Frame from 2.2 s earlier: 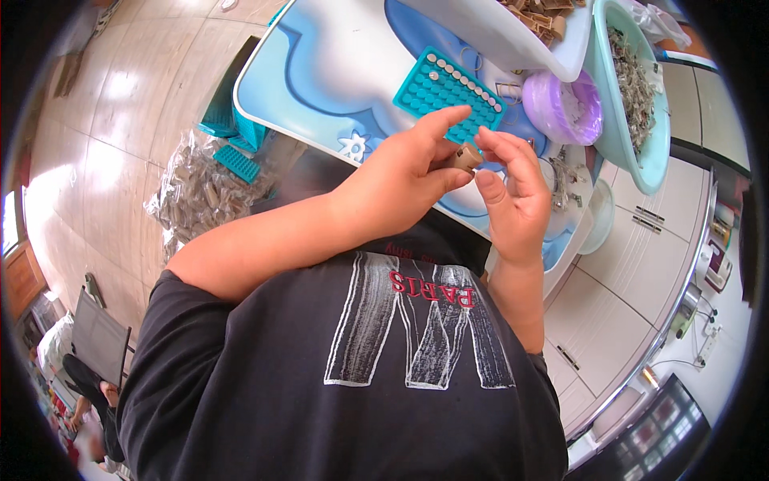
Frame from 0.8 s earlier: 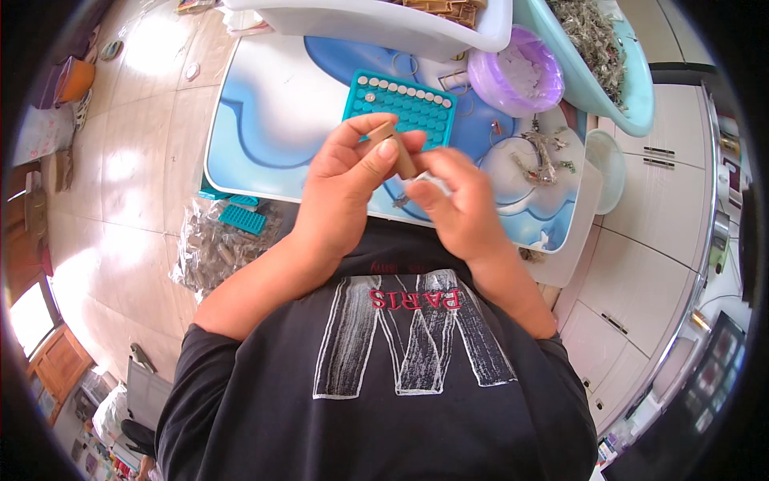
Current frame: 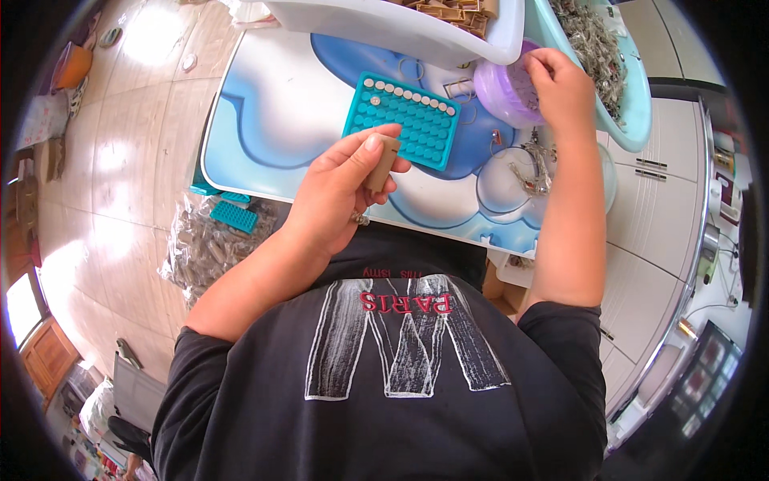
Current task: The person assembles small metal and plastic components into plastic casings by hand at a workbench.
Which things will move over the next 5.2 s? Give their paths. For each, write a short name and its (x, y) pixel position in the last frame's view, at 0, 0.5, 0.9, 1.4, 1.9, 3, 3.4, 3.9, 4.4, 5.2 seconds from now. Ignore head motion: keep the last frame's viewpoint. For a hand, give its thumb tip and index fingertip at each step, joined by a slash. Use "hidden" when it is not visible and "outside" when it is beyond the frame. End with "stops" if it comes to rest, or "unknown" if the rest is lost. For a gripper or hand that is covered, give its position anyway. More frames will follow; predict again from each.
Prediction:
brown cork-shaped LED string light: (382, 164) (393, 168) (397, 168) (407, 178) (405, 176) (409, 179) (413, 180) (421, 184) (406, 183) (590, 238)
small white plastic pull tab: hidden (543, 81) (547, 78) (432, 159) (444, 166) (424, 163) (427, 166) (434, 170) (420, 172) hidden
left hand: (375, 138)/(395, 131) (386, 141)/(406, 135) (386, 144)/(413, 142) (396, 151)/(426, 152) (393, 149)/(419, 153) (403, 148)/(433, 155) (407, 158)/(440, 166) (411, 156)/(438, 166) (402, 158)/(425, 162) (452, 10)/outside
right hand: (527, 60)/(529, 60) (554, 68)/(553, 64) (552, 74)/(549, 77) (433, 158)/(441, 153) (444, 165)/(450, 158) (431, 166)/(435, 164) (432, 167)/(440, 166) (432, 171)/(442, 169) (419, 179)/(431, 168) (597, 245)/(590, 246)

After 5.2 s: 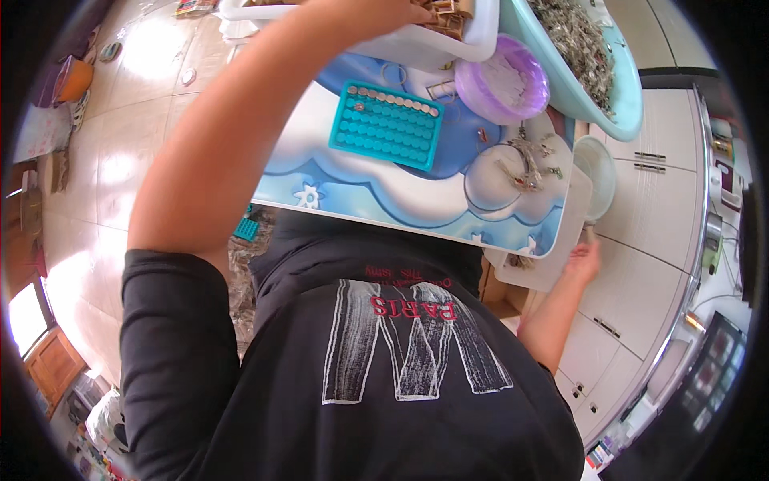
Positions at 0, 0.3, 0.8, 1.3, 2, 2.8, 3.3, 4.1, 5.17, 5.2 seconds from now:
brown plastic casing base half: hidden hidden hidden (391, 181) (402, 191) (410, 197) (432, 196) (443, 188) (431, 200) (431, 202)
bundled LED wire with switch: hidden hidden hidden hidden hidden (525, 160) (538, 188) (471, 227) (450, 192) (450, 193)
left hand: (428, 15)/outside (417, 11)/outside (424, 194)/(431, 172) (379, 151)/(404, 150) (399, 169)/(420, 163) (408, 179)/(427, 174) (435, 186)/(447, 179) (437, 167)/(464, 166) (431, 212)/(442, 187) (431, 214)/(442, 188)
right hand: (596, 242)/(589, 244) (567, 247)/(564, 246) (426, 220)/(441, 196) (492, 148)/(500, 140) (570, 151)/(564, 145) (515, 189)/(522, 184) (548, 179)/(545, 175) (483, 227)/(485, 216) (454, 191)/(453, 184) (455, 190)/(453, 184)

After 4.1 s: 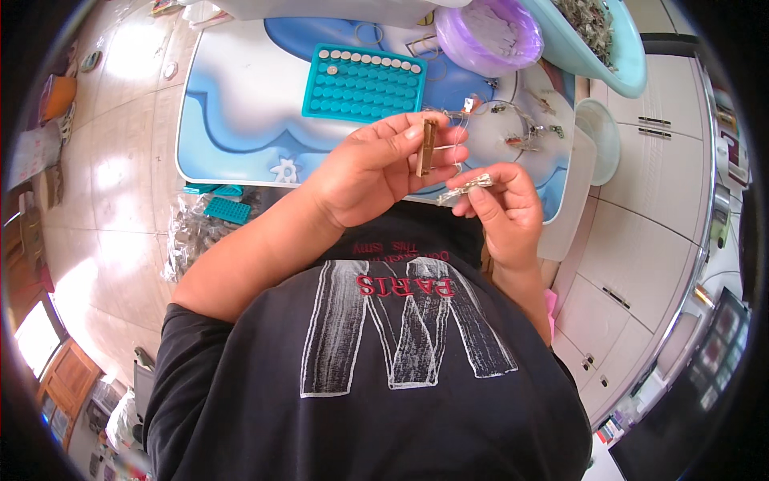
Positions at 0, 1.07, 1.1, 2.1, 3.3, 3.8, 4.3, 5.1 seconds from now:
brown plastic casing base half: (427, 147) (413, 161) (413, 163) (404, 156) (379, 124) (373, 121) (371, 121) (368, 147)
bundled LED wire with switch: (464, 189) (436, 152) (436, 152) (373, 212) (360, 184) (391, 182) (378, 190) (358, 204)
left hand: (417, 124)/(450, 121) (414, 173)/(425, 145) (414, 176)/(425, 147) (382, 130)/(419, 121) (362, 110)/(375, 96) (359, 107)/(370, 92) (363, 110)/(374, 96) (358, 127)/(377, 113)
right hand: (477, 188)/(479, 176) (440, 149)/(438, 142) (440, 148)/(438, 142) (409, 134)/(418, 125) (365, 162)/(409, 97) (400, 152)/(418, 117) (391, 158)/(383, 145) (386, 117)/(387, 109)

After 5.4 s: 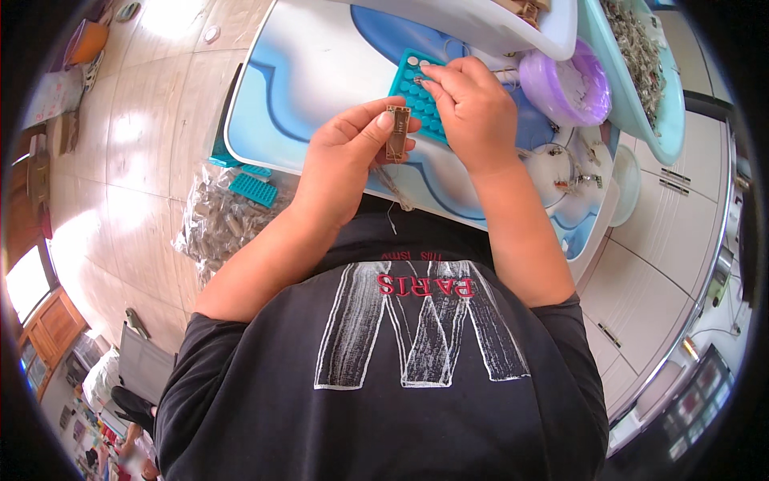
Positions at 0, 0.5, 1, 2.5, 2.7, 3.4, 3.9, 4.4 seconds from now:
brown plastic casing base half: (396, 133) (388, 114) (390, 112) (388, 116) (385, 116) (381, 113) (389, 111) (422, 141)
bundled LED wire with switch: (394, 190) (386, 167) (385, 164) (384, 167) (385, 168) (373, 167) (387, 171) (416, 207)
silver button battery: (418, 81) (386, 98) hidden hidden hidden hidden hidden hidden
silver button battery: (413, 61) (413, 61) hidden (387, 95) (383, 95) hidden hidden hidden
silver button battery: (424, 65) (424, 65) hidden (390, 105) (386, 104) hidden hidden hidden
brown plastic casing cover half: hidden hidden hidden hidden hidden hidden outside (446, 130)
left hand: (389, 112)/(403, 104) (376, 94)/(392, 88) (380, 92)/(397, 86) (380, 95)/(397, 91) (378, 93)/(395, 91) (374, 91)/(390, 89) (376, 87)/(391, 87) (418, 114)/(437, 121)
right hand: (430, 88)/(432, 76) (401, 105)/(410, 100) (423, 64)/(427, 59) (399, 99)/(405, 91) (398, 100)/(398, 92) outside outside (444, 147)/(447, 99)

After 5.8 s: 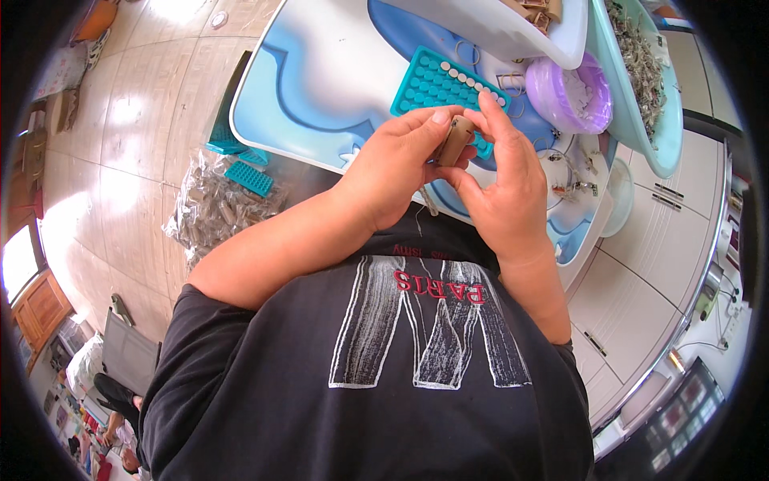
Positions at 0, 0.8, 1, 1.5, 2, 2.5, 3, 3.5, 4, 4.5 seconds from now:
brown plastic casing base half: (447, 141) (475, 153) (491, 156) (474, 159) (456, 162) (453, 162) (451, 165) (451, 168) (453, 167) (458, 166)
bundled LED wire with switch: (428, 201) (445, 220) (450, 225) (437, 216) (430, 216) (437, 221) (437, 218) (434, 216) (438, 219) (441, 222)
brown plastic casing cover half: (457, 142) (482, 148) (494, 151) (479, 156) (461, 164) (457, 162) (456, 167) (456, 169) (458, 169) (462, 168)
left hand: (443, 112)/(470, 115) (473, 166)/(471, 112) (475, 171)/(473, 148) (475, 154)/(484, 139) (464, 137)/(478, 138) (453, 132)/(474, 146) (459, 137)/(473, 154) (459, 143)/(471, 151) (463, 140)/(477, 155) (466, 139)/(479, 156)
right hand: (455, 167)/(483, 96) (488, 154)/(487, 122) (516, 156)/(505, 133) (533, 135)/(533, 118) (568, 83)/(570, 80) (498, 162)/(504, 156) (484, 172)/(490, 163) (481, 170)/(488, 164) (479, 171)/(488, 162) (484, 166)/(491, 159)

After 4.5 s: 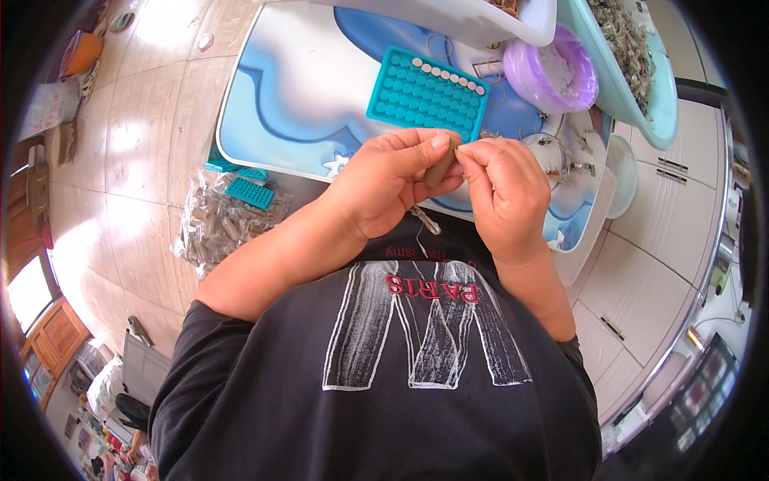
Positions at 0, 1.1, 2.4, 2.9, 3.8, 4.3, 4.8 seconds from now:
brown plastic casing base half: (437, 162) (619, 202) hidden hidden hidden hidden hidden
brown plastic casing cover half: (442, 164) (619, 197) hidden hidden hidden hidden hidden
small white plastic pull tab: (457, 152) (637, 209) hidden hidden hidden hidden hidden
bundled LED wire with switch: (490, 135) (490, 135) (490, 135) (518, 199) (498, 231) (455, 220) (408, 209)
handful of brown plastic casing halves: hidden hidden hidden (297, 12) (329, 42) stops
left hand: (442, 134)/(459, 150) outside outside outside (447, 136)/(456, 130) (447, 144)/(446, 136) (441, 139)/(436, 137)
right hand: (465, 159)/(470, 151) (635, 222)/(626, 186) (503, 164)/(512, 142) (518, 197)/(528, 189) (528, 179)/(519, 183) (453, 170)/(469, 149) (459, 166)/(468, 156)

